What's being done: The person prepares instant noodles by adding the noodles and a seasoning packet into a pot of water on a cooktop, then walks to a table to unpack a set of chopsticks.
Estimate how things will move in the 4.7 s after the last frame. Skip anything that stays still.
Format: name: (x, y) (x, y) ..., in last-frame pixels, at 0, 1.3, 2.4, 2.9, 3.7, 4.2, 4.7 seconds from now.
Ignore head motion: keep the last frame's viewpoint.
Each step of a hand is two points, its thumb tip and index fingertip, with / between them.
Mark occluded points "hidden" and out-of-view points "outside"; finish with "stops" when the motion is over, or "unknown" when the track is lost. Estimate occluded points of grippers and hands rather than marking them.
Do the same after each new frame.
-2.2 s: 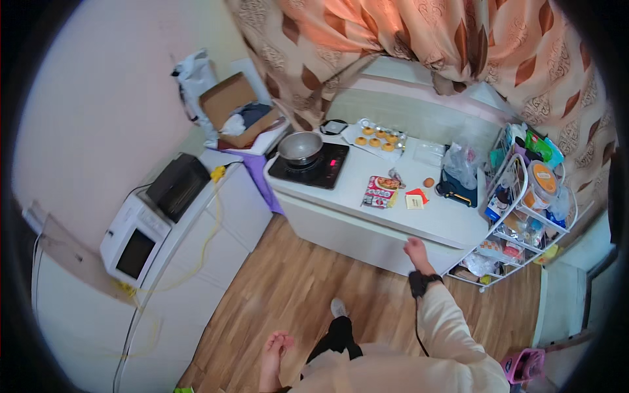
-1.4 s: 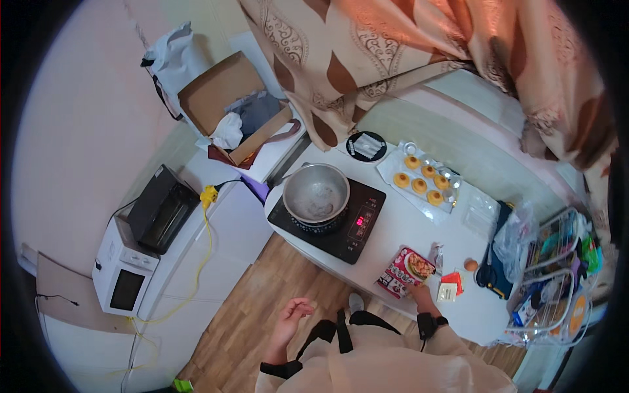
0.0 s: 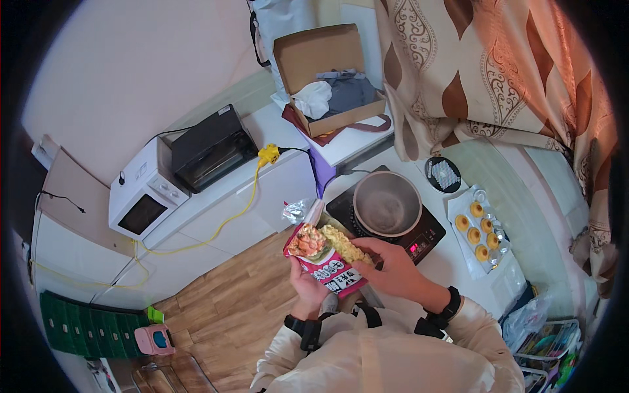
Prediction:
pink instant noodle bag: (324, 259) (291, 278) (297, 251) (384, 180) (438, 262) (424, 300) (432, 309)
block of instant noodles: (346, 246) (382, 207) (389, 215) stops
brown egg (shell): (480, 328) (480, 328) (480, 328) (480, 328) (480, 328) (478, 328) (441, 375)
left hand: (290, 255)/(313, 237) (265, 279)/(279, 265) (267, 243)/(283, 232) (380, 164)/(365, 159) (424, 222)/(431, 227) (426, 288)/(422, 280) (393, 292)/(394, 293)
right hand: (356, 267)/(355, 245) (394, 200)/(397, 196) (453, 218)/(452, 211) (473, 284)/(472, 279) (446, 310)/(449, 299) (471, 333)/(479, 325) (437, 370)/(445, 375)

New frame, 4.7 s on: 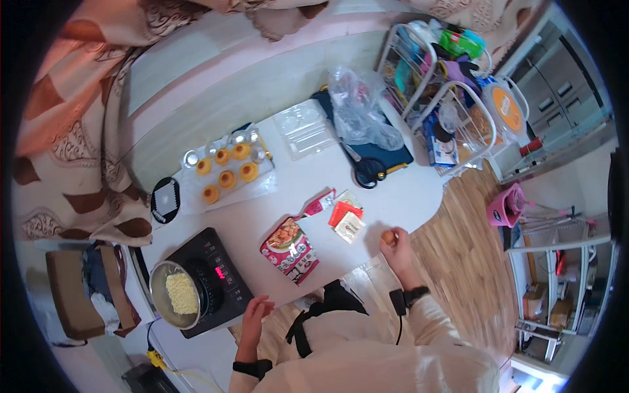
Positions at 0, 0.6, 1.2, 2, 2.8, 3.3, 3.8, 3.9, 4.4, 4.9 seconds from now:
brown egg (shell): (389, 237) (400, 249) (400, 244) (157, 314) (163, 303) (165, 302) (167, 297) (168, 296) (163, 299) (160, 355)
left hand: (262, 304)/(267, 298) (262, 301)/(267, 298) (250, 315)/(252, 308) (165, 318)/(152, 311) (173, 303)/(167, 300) (175, 303)/(167, 297) (180, 297)/(170, 293) (181, 297)/(171, 293) (174, 299)/(168, 296) (178, 351)/(162, 349)
right hand: (381, 241)/(392, 229) (389, 250)/(403, 246) (390, 244)/(404, 237) (167, 314)/(156, 304) (173, 304)/(162, 298) (175, 297)/(162, 294) (175, 294)/(163, 292) (177, 294)/(164, 292) (175, 285)/(164, 288) (210, 246)/(193, 234)

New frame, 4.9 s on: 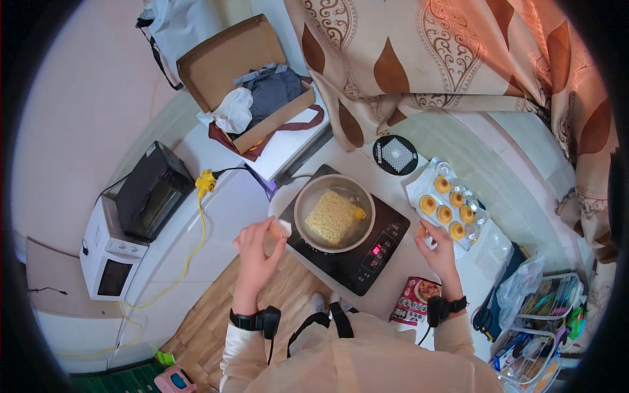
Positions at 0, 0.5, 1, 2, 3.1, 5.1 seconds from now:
brown egg (shell): (280, 229) (277, 260) (347, 284) (340, 315) (296, 303) (287, 302)
left hand: (283, 241)/(273, 219) (279, 272)/(269, 252) (339, 296)/(344, 271) (330, 313)/(343, 302) (290, 306)/(298, 298) (282, 305)/(289, 298)
right hand: (418, 241)/(423, 221) (420, 264)/(426, 246) (358, 300)/(364, 274) (341, 331)/(347, 311) (372, 295)/(368, 268) (399, 320)/(395, 305)

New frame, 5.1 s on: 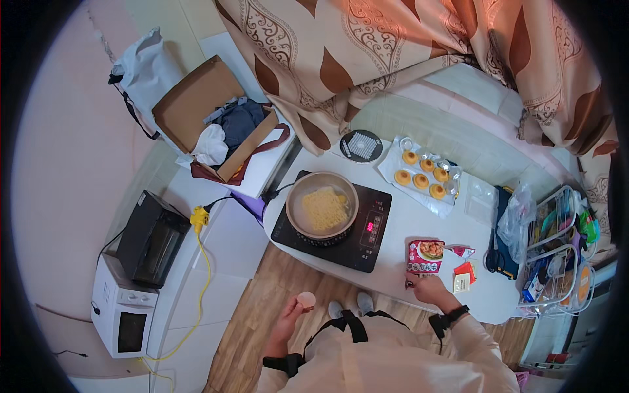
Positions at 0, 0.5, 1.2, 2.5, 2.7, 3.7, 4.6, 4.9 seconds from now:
pink instant noodle bag: (425, 260) (427, 262) (427, 262) (427, 262) (427, 262) (427, 254) (437, 288) (419, 267)
brown egg (shell): (306, 300) (317, 299) (337, 299) (442, 319) (461, 336) hidden hidden hidden
left hand: (301, 303)/(307, 296) (310, 303)/(315, 295) (331, 300)/(336, 293) (445, 322)/(444, 321) (457, 333)/(457, 331) (427, 264)/(410, 242) (425, 301)/(411, 284) (417, 277)/(398, 264)
right hand: (417, 287)/(407, 275) (433, 336)/(430, 321) (420, 364)/(419, 357) outside (454, 381)/(464, 373) (488, 316)/(493, 300) (439, 295)/(436, 279) (473, 277)/(468, 269)

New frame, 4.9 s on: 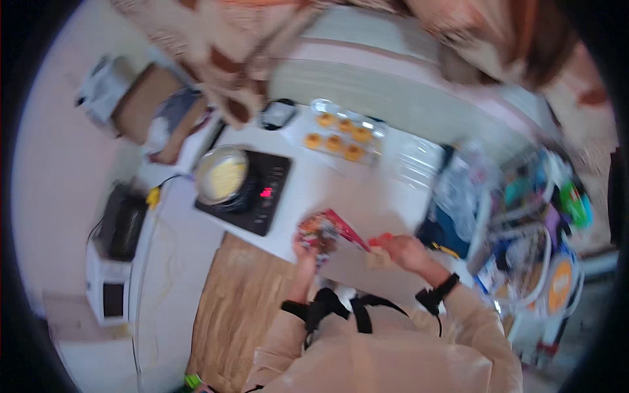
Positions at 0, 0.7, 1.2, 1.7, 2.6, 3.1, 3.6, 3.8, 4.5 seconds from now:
pink instant noodle bag: (318, 236) (331, 210) stops
beige seasoning packet: (378, 257) (381, 259) (351, 261) (280, 281) (283, 243) (282, 227) (271, 226) (266, 226) (276, 231)
black-handled scissors: (430, 232) (430, 232) (430, 232) (430, 232) (430, 232) (439, 234) (339, 237) (295, 238) (300, 241)
left hand: (319, 246)/(303, 231) (319, 249)/(311, 235) (335, 264)/(338, 255) (265, 275)/(266, 271) (276, 225)/(277, 228) (269, 221)/(274, 217) (255, 217)/(260, 216) (253, 215)/(258, 215) (264, 221)/(267, 223)
right hand: (390, 253)/(381, 242) (384, 263)/(395, 249) (355, 267)/(357, 262) (270, 269)/(270, 266) (401, 223)/(407, 215) (442, 240)/(452, 232) (336, 247)/(344, 224) (290, 258)/(307, 226) (293, 256)/(318, 235)

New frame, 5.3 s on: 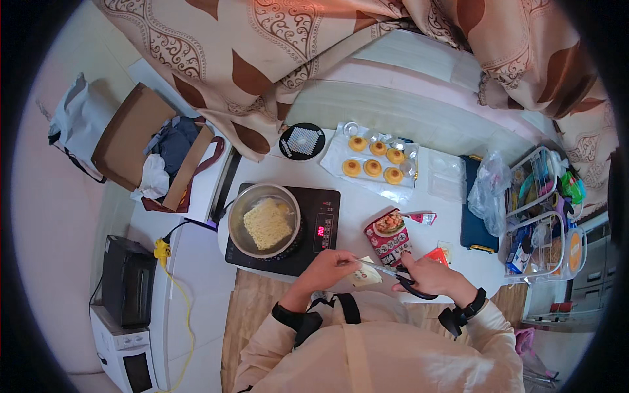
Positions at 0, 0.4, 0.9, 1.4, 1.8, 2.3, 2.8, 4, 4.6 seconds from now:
beige seasoning packet: (365, 273) (374, 277) (373, 279) (335, 265) (312, 252) (299, 220) (292, 218) stops
black-handled scissors: (399, 275) (405, 284) (404, 282) (386, 282) (379, 277) stops
left hand: (360, 266)/(358, 267) (368, 272)/(365, 272) (369, 273)/(367, 270) (323, 265)/(326, 262) (298, 251)/(304, 246) (290, 227)/(300, 219) (288, 219)/(299, 212) (298, 221)/(300, 220) (296, 224)/(302, 226)
right hand: (394, 290)/(409, 267) (399, 295)/(415, 275) (398, 297)/(413, 278) (390, 292)/(397, 276) (363, 259)/(366, 251) (296, 212)/(304, 220) (297, 226)/(294, 213) (289, 219)/(300, 221) (290, 228)/(297, 232)

